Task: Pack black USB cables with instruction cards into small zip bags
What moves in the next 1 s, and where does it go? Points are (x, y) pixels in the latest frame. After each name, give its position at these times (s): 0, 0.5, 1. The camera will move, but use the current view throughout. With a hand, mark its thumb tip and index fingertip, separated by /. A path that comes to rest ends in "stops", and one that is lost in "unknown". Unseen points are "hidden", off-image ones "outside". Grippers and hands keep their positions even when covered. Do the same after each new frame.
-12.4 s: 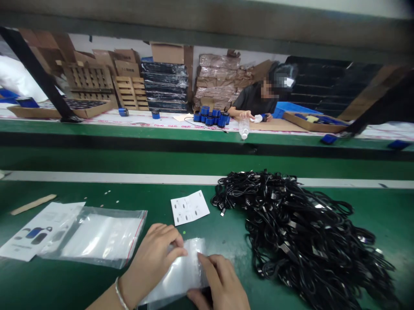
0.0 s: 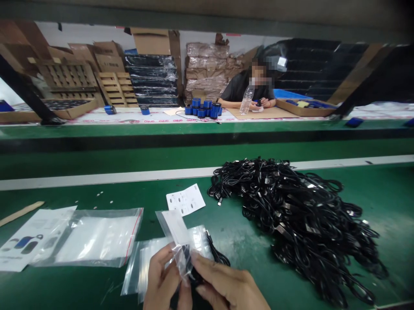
small zip bag with instruction card: (177, 239) (184, 248) (183, 279)
right hand: (205, 283)/(187, 258) (201, 265)/(201, 274) (209, 267)/(202, 274)

